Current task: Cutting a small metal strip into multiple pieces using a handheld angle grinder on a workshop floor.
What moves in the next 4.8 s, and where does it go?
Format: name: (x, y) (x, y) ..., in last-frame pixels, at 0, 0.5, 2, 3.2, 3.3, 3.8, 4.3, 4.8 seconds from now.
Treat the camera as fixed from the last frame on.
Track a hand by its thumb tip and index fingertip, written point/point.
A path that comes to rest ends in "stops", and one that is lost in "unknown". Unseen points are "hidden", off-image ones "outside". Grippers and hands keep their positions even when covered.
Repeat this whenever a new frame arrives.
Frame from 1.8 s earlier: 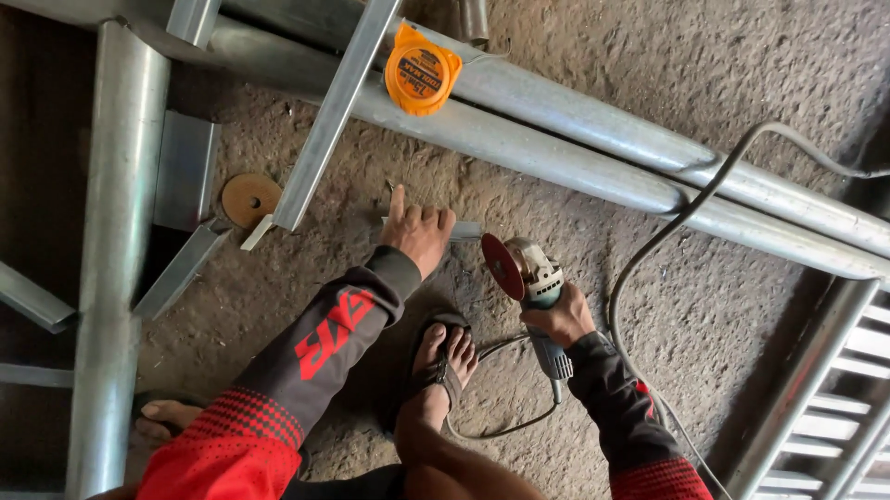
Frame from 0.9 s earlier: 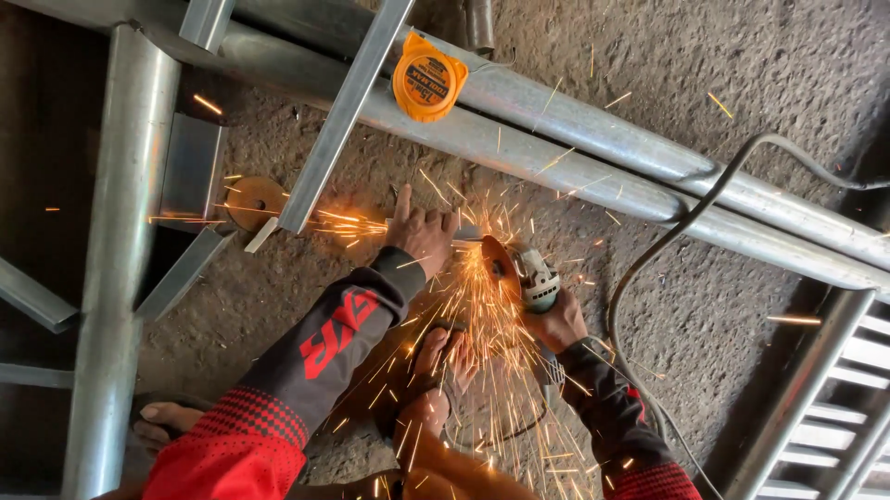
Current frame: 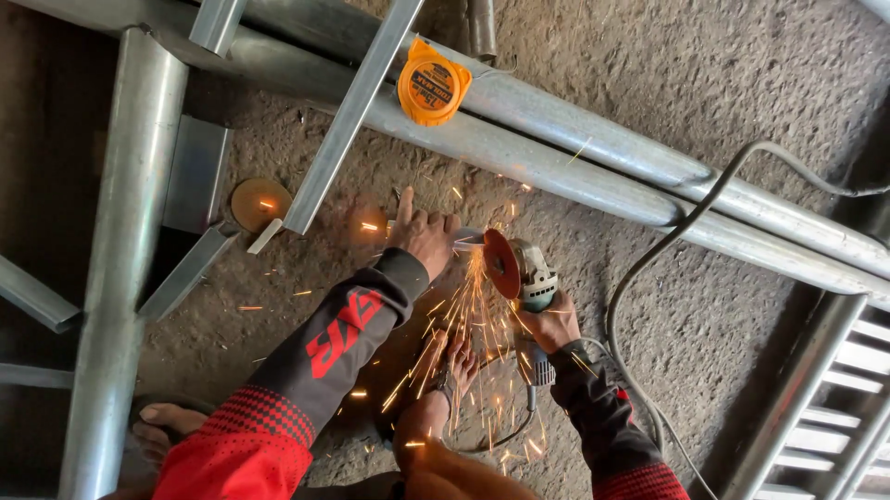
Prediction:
angle grinder with red disc: (534, 286) (534, 288) (532, 284) (538, 274) (539, 274) (543, 274) (546, 272) (546, 267)
left hand: (441, 234)/(443, 219) (445, 227)/(444, 221) (447, 232)/(440, 219) (434, 214)/(432, 213) (435, 213)/(432, 213) (437, 218)/(435, 209) (444, 228)/(435, 208) (445, 232)/(435, 210)
right hand: (505, 306)/(524, 304) (495, 312)/(524, 298) (498, 307)/(522, 298) (512, 302)/(535, 288) (512, 298)/(535, 288) (512, 299)/(537, 285) (519, 296)/(543, 281) (520, 295)/(541, 285)

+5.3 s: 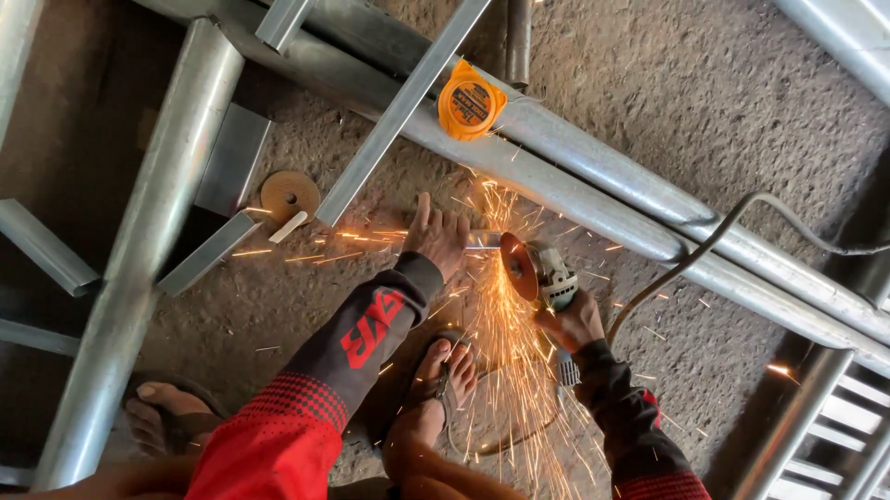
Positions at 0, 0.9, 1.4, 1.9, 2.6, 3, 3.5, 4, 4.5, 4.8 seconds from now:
short rectangular steel tube piece: (455, 240) (451, 254) (454, 259) (456, 261) (457, 259) (456, 259) (456, 259) (456, 260) (447, 242) (447, 243)
left hand: (458, 249)/(452, 228) (446, 253)/(449, 248) (453, 266)/(448, 254) (456, 265)/(450, 250) (463, 265)/(453, 246) (460, 266)/(453, 246) (462, 266)/(456, 244) (459, 270)/(454, 248) (450, 231)/(449, 235) (448, 236)/(451, 231)

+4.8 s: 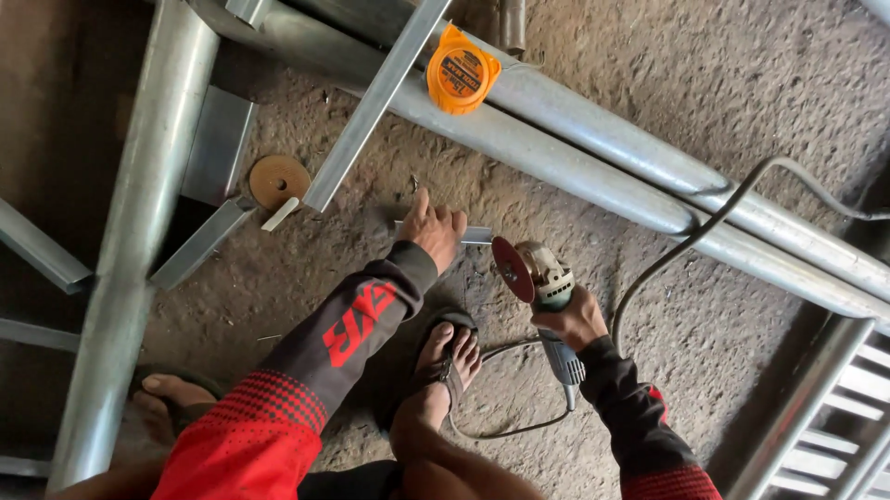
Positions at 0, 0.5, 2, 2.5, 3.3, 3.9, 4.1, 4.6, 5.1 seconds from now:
angle grinder with red disc: (549, 290) (547, 292) (548, 288) (558, 293) (577, 289) (581, 309) (563, 307) (545, 285) (544, 283)
short rectangular steel tube piece: (445, 233) (444, 234) (452, 228) (361, 280) (19, 155) (58, 176) stops
short rectangular steel tube piece: (200, 243) (200, 243) (200, 243) (200, 243) (200, 243) (413, 246) (450, 222) stops
left hand: (445, 226)/(447, 221) (446, 230)/(449, 224) (466, 231)/(451, 216) (349, 302)/(343, 286) (5, 169)/outside (397, 255)/(407, 228) (441, 216)/(438, 216) (447, 206)/(442, 207) (448, 206)/(444, 204)
right hand: (518, 312)/(543, 299) (519, 314)/(542, 298) (517, 304)/(543, 299) (538, 319)/(550, 299) (554, 318)/(560, 297) (542, 318)/(574, 299) (528, 323)/(552, 307) (513, 304)/(537, 295) (512, 299)/(536, 292)

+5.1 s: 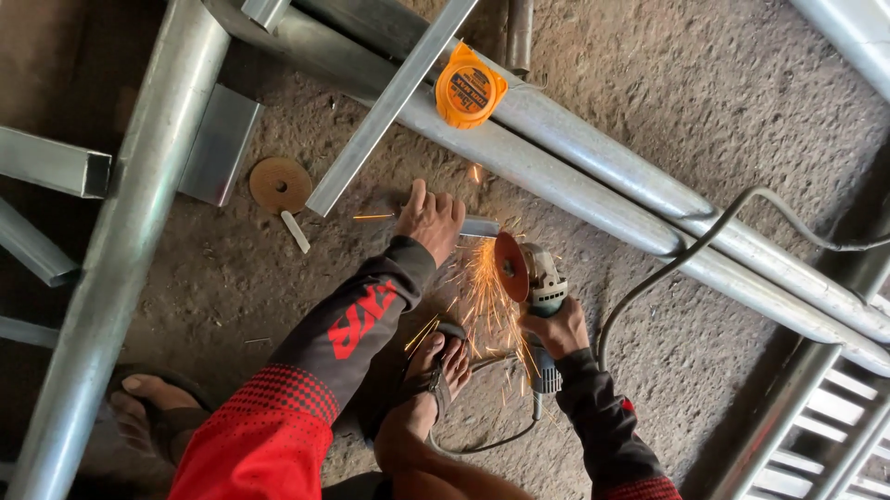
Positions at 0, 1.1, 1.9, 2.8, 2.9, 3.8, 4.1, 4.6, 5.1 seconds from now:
angle grinder with red disc: (541, 296) (543, 289) (541, 288) (557, 289) (553, 282) (553, 269) stops
left hand: (448, 213)/(444, 210) (449, 224)/(445, 210) (449, 223)/(445, 208) (448, 244)/(447, 222) (449, 243)/(448, 220) (455, 242)/(448, 217) stops
right hand: (508, 310)/(532, 304) (515, 300)/(538, 300) (514, 313)/(533, 309) (526, 307)/(543, 298) (524, 304)/(539, 296) (518, 290)/(537, 286) (523, 280)/(542, 280) (520, 271)/(542, 277) (542, 286)/(544, 258)

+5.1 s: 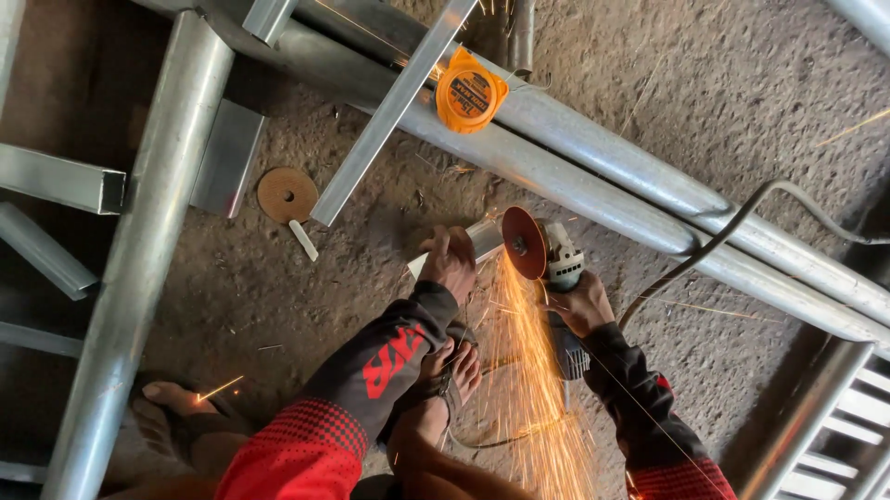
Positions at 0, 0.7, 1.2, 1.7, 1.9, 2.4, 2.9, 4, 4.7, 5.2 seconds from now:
angle grinder with red disc: (559, 276) (559, 278) (560, 302) (556, 295) (558, 295) (556, 295) (554, 293) (553, 290) (567, 314) (555, 292)
left hand: (462, 256)/(453, 232) (462, 253)/(453, 232) (443, 235)/(442, 234) (447, 237)/(446, 232) (448, 240)/(448, 231) (450, 244)/(447, 226) (453, 244)/(451, 230) (455, 250)/(453, 228) (450, 253)/(445, 228) (441, 234)/(443, 227)
right hand: (546, 296)/(549, 268) (520, 291)/(545, 290) (525, 325)/(550, 317) (537, 334)/(550, 313) (532, 313)/(555, 298) (530, 321)/(552, 303) (527, 320)/(554, 307) (528, 319)/(547, 300) (534, 336)/(555, 327) (521, 319)/(550, 305)

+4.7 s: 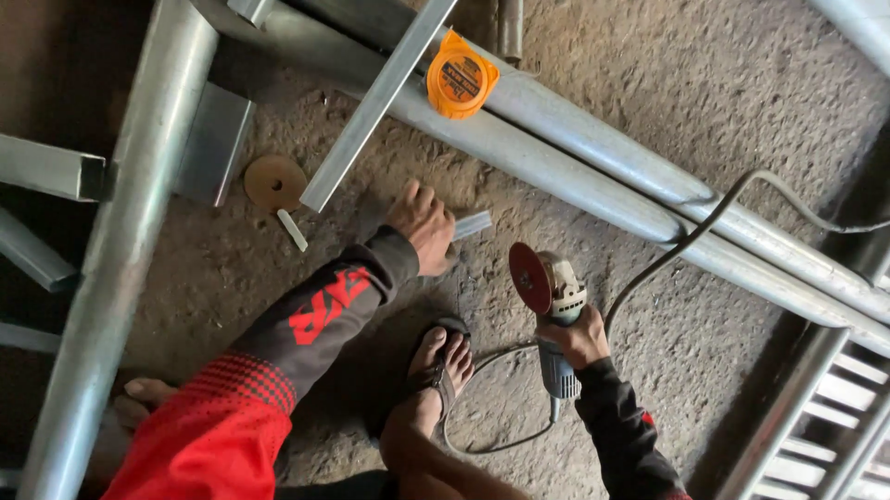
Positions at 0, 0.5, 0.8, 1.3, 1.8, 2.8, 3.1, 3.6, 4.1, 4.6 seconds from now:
angle grinder with red disc: (558, 304) (545, 283) (544, 281) (545, 282) (546, 275) (543, 273) (543, 275) (556, 280) stops
short rectangular steel tube piece: (448, 229) (446, 230) (445, 232) (444, 233) (444, 234) (444, 235) (443, 235) (448, 249) (454, 250) (457, 254)
left hand: (441, 243)/(437, 218) (433, 224)/(435, 217) (433, 227)/(436, 218) (436, 231)/(437, 223) (440, 228)/(435, 224) (440, 235)/(439, 220) (439, 234)/(438, 219) (439, 252)/(438, 254) (460, 246)/(449, 232) (460, 252)/(449, 238)
right hand: (525, 326)/(546, 317) (512, 309)/(541, 295) (516, 303)/(541, 290) (519, 298)/(542, 285) (524, 297)/(544, 285) (514, 293)/(534, 279) (517, 297)/(536, 285) (523, 299)/(548, 289) stops

